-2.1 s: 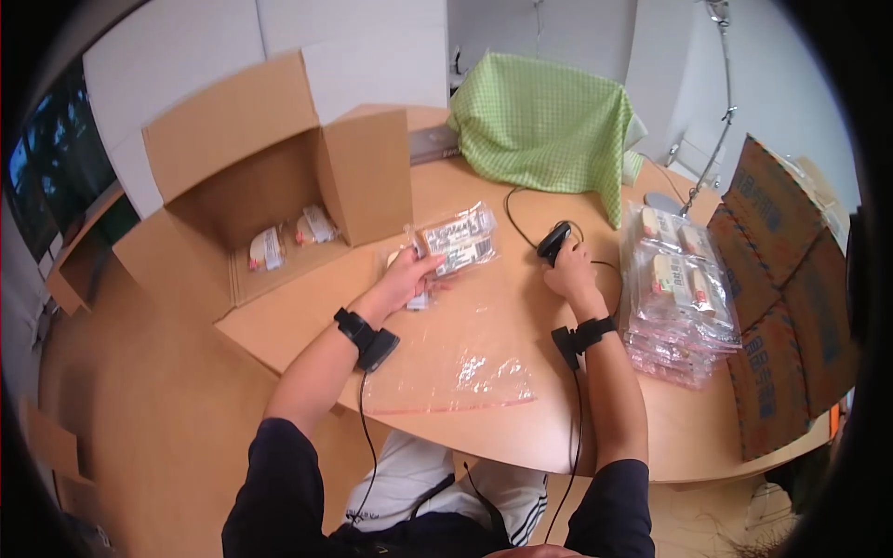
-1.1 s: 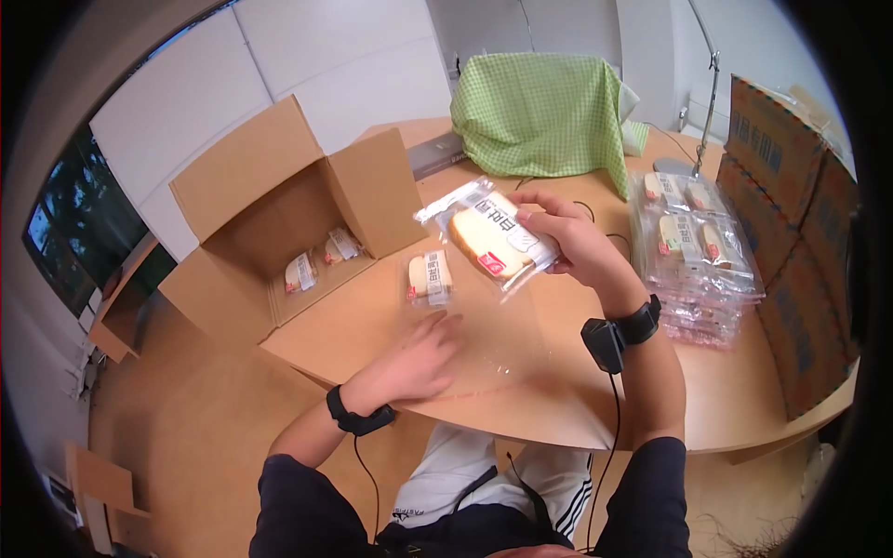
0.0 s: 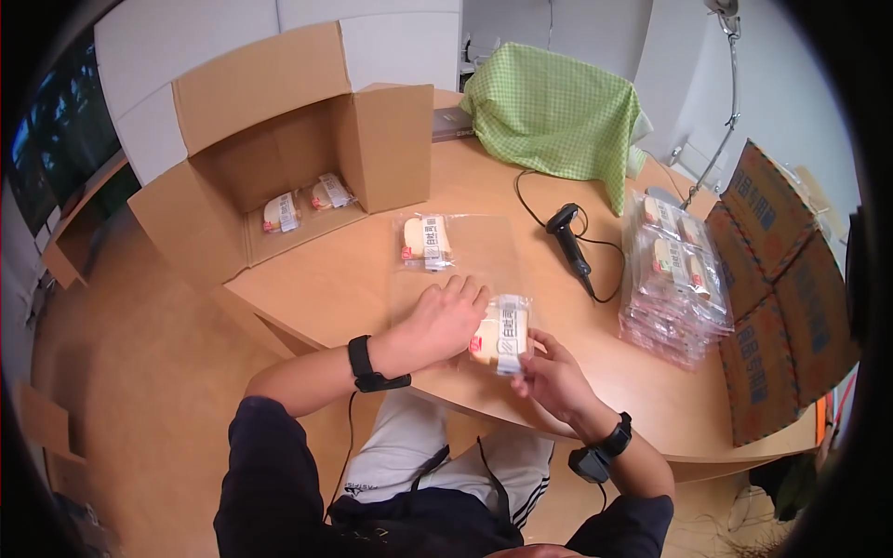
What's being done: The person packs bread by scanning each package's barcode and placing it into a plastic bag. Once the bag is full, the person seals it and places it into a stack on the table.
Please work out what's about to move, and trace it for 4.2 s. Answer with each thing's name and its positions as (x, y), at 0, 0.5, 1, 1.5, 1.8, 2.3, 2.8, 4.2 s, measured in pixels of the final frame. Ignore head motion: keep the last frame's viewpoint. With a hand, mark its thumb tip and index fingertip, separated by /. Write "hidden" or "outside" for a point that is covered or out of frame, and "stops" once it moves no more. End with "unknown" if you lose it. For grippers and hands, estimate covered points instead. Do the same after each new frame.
wrapped bread slice: (500, 335) (484, 275) (484, 252) (489, 247) stops
wrapped bread slice: (329, 193) (329, 193) (329, 193) (329, 193) (329, 193) (329, 193) (321, 192) (469, 222)
black barcode scanner: (568, 241) (568, 241) (568, 241) (568, 241) (568, 241) (568, 241) (568, 241) (564, 222)
left hand: (472, 317)/(477, 293) (470, 327)/(484, 294) (481, 318)/(489, 285) (409, 282)/(404, 259) (322, 214)/(320, 200) (322, 206)/(323, 209) (307, 181)/(301, 180) (453, 218)/(461, 217)
right hand: (524, 359)/(522, 334) (493, 365)/(477, 341) (463, 329)/(468, 284) (470, 379)/(465, 344) (483, 393)/(481, 382) (513, 339)/(510, 335) (509, 339)/(504, 334) (559, 233)/(572, 219)

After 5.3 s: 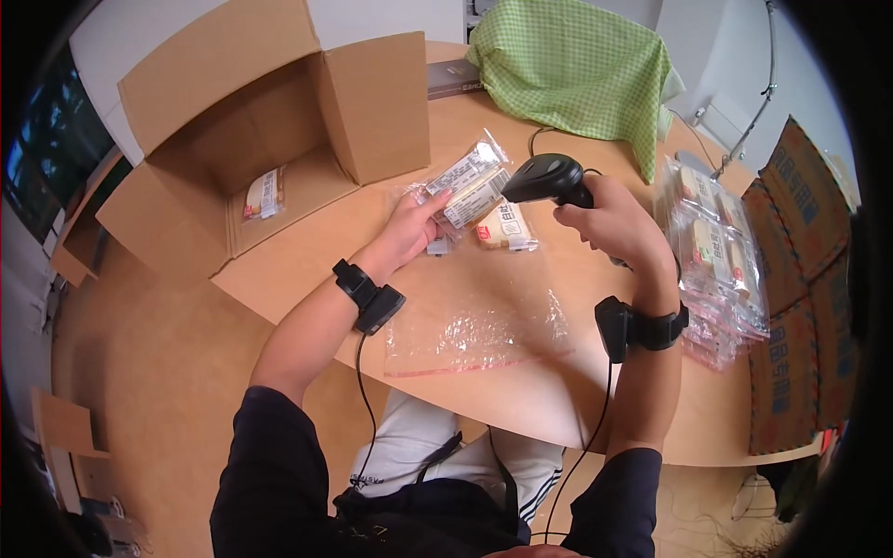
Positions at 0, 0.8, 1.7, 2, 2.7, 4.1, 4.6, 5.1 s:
wrapped bread slice: hidden (469, 187) (472, 190) (473, 187) (535, 182) (472, 357) (483, 347) (448, 311)
black barcode scanner: (561, 186) (580, 167) (589, 198) (592, 198) (598, 219) stops
right hand: (568, 213)/(577, 215) (569, 188)/(574, 193) (585, 219)/(598, 210) (588, 212)/(607, 197) (559, 171)/(548, 137) (480, 343)/(467, 329) (495, 331)/(477, 318) (469, 344)/(492, 286)

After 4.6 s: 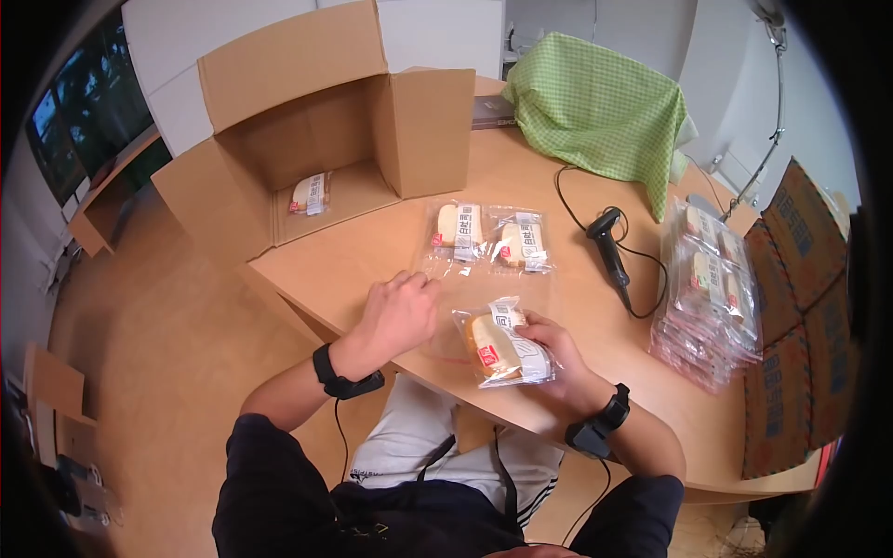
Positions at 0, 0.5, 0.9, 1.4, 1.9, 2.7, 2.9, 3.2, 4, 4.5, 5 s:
wrapped bread slice: (502, 345) (474, 313) (460, 305) (447, 288) (449, 297) stops
wrapped bread slice: (310, 194) (310, 194) (310, 194) (310, 194) (308, 188) (298, 193) (303, 185) (357, 191) (514, 229) stops
black barcode scanner: (608, 247) (608, 247) (608, 247) (608, 247) (608, 247) (608, 247) (608, 247) (608, 247) (608, 247) (605, 232) (615, 215)
left hand: (427, 304)/(427, 299) (429, 318)/(437, 303) (423, 328)/(438, 302) (423, 333)/(436, 304) (332, 194)/(308, 177) (315, 205)/(288, 186) (311, 193)/(292, 189) (320, 190)/(359, 196) (497, 235)/(516, 227) (499, 238)/(512, 228) (494, 238)/(508, 226)
right hand: (516, 328)/(500, 318) (492, 340)/(514, 294) (465, 339)/(495, 291) (445, 333)/(475, 286) (470, 394)/(492, 367) (496, 379)/(511, 350) (499, 373)/(512, 345) (502, 349)/(511, 316) (588, 225)/(605, 210) (602, 258)/(618, 235) (611, 232)/(614, 232)

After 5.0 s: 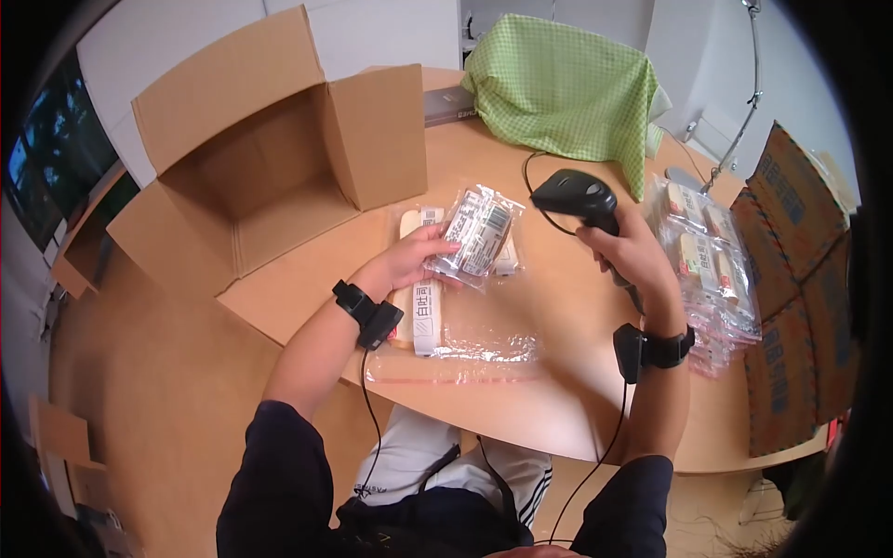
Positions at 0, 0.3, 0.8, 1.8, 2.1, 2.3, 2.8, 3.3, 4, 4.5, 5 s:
wrapped bread slice: (477, 234) (476, 235) (477, 234) (475, 236) (475, 237) (476, 235) (481, 206) (500, 242) (507, 369) (508, 353) (490, 481)
black barcode scanner: (589, 209) (570, 232) (565, 237) (599, 227) (590, 231) (590, 232) (582, 222) (587, 247) stops
left hand: (458, 246)/(473, 229) (458, 245)/(473, 229) (457, 245)/(470, 229) (457, 247)/(469, 230) (455, 247)/(468, 231) (455, 247)/(469, 231) (452, 229)/(469, 196) (439, 268)/(484, 234) (488, 329)/(495, 279) (452, 312)/(473, 292) (459, 358)/(475, 333)
right hand: (585, 229)/(589, 228) (571, 261)/(581, 257) (569, 269)/(581, 263) (590, 233)/(598, 218) (579, 249)/(599, 231) (579, 251)/(600, 232) (581, 226)/(599, 217) (544, 247)/(529, 230) (536, 318)/(536, 264) (531, 378)/(521, 337) (531, 485)/(511, 463)

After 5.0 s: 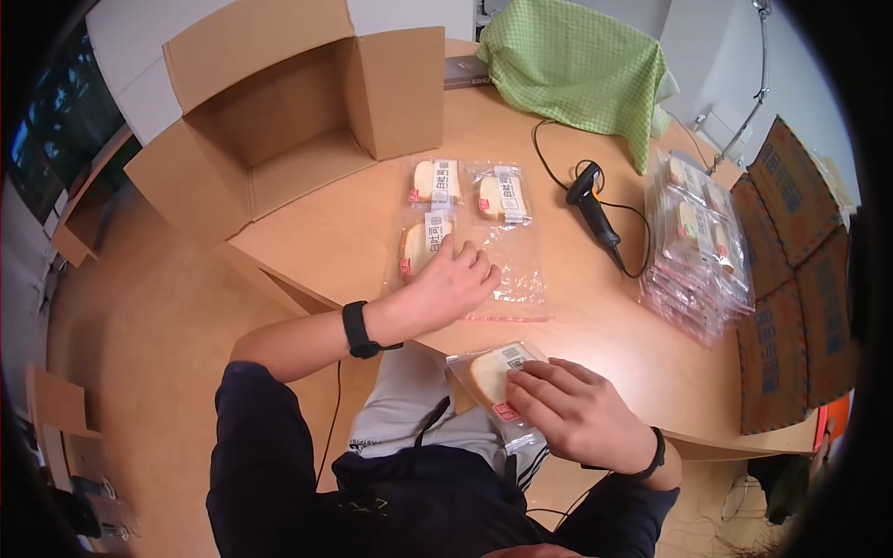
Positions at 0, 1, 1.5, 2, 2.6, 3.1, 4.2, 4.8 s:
wrapped bread slice: (508, 388) (505, 279) (502, 254) (509, 270) stops
left hand: (469, 293)/(486, 269) (481, 277)/(487, 264) (484, 281)/(493, 262) (395, 239)/(386, 204) (426, 244)/(432, 203) (438, 208)/(437, 176) (435, 174)/(439, 168) (413, 163)/(419, 162)
right hand: (540, 411)/(522, 383) (516, 314)/(516, 301) (512, 317)/(513, 304) (536, 263)/(553, 240) (529, 294)/(540, 256) (564, 268)/(554, 269) (573, 267)/(564, 266) (573, 270)/(567, 271)

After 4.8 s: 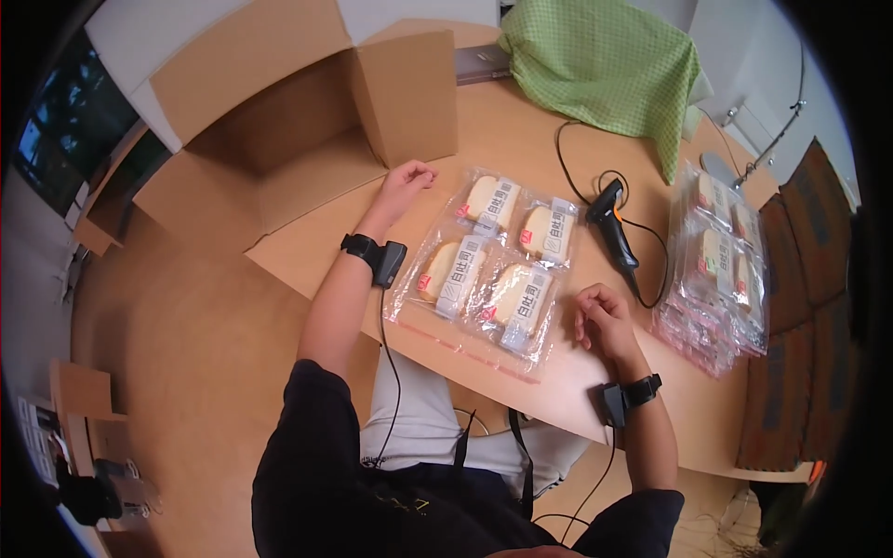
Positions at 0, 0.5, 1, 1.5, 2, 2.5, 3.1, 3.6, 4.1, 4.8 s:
wrapped bread slice: (516, 303) (516, 303) (516, 303) (516, 303) (516, 303) (516, 303) (516, 303) (524, 294) (498, 358) (465, 228)
clear plastic zip bag: (491, 266) (491, 266) (491, 266) (491, 266) (491, 266) (491, 266) (503, 261) (502, 261) (499, 270) (492, 284)
left hand: (427, 175)/(433, 173) (344, 202)/(323, 183) (362, 211)/(340, 193) (377, 225)/(355, 211) (470, 313)/(480, 280) (502, 344)/(556, 313) (520, 312)/(532, 295) (524, 315)/(525, 302) (522, 300)/(525, 290) (444, 233)/(454, 215)
right hand: (584, 302)/(578, 302) (583, 304)/(578, 306) (582, 306)/(577, 308) (575, 318)/(571, 320) (575, 317)/(570, 318) (575, 321)/(569, 322) (498, 400)/(490, 384) (509, 344)/(513, 326) (521, 383)/(519, 359) (487, 330)/(464, 301)

